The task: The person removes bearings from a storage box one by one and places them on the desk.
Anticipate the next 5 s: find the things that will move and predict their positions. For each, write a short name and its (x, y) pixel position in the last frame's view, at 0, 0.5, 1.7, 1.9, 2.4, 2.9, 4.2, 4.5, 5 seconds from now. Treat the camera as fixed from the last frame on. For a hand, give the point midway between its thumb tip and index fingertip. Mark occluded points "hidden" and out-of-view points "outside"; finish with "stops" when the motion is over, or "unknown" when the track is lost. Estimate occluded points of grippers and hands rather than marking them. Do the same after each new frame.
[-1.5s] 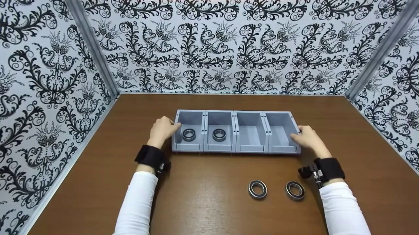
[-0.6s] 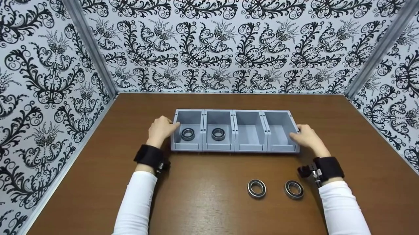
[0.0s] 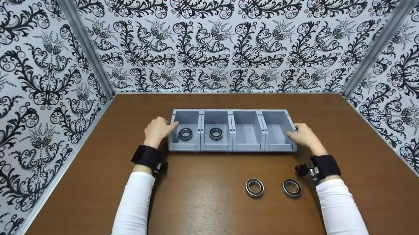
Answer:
left hand: (175, 127) (177, 128) (176, 130) (177, 130) (186, 129) (198, 128) (221, 131) (222, 132) (225, 136)

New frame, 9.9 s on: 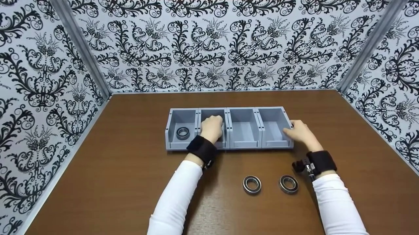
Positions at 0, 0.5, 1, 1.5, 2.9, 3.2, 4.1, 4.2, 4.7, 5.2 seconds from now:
metal ball bearing: hidden hidden hidden hidden (221, 124) (221, 124) (221, 128) (221, 129) (221, 133) (220, 138)
left hand: (220, 128) (220, 125) (220, 127) (221, 129) (221, 127) (221, 129) (222, 133) (222, 133) (222, 138) (221, 142)

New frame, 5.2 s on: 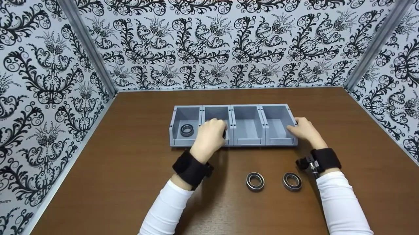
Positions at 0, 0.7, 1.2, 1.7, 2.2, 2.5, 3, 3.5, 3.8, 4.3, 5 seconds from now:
metal ball bearing: (223, 134) (223, 142) (222, 148) (221, 155) (220, 162) (221, 166) (223, 172) (223, 175) (223, 177) stops
left hand: (224, 139) (226, 147) (225, 152) (221, 161) (224, 167) (225, 170) (226, 178) (226, 182) (226, 182) (226, 184) (224, 185)

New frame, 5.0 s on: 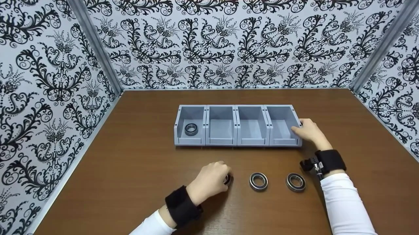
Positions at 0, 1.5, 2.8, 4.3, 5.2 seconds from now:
left hand: (228, 184) (228, 184) (227, 184) (213, 163) (204, 143)

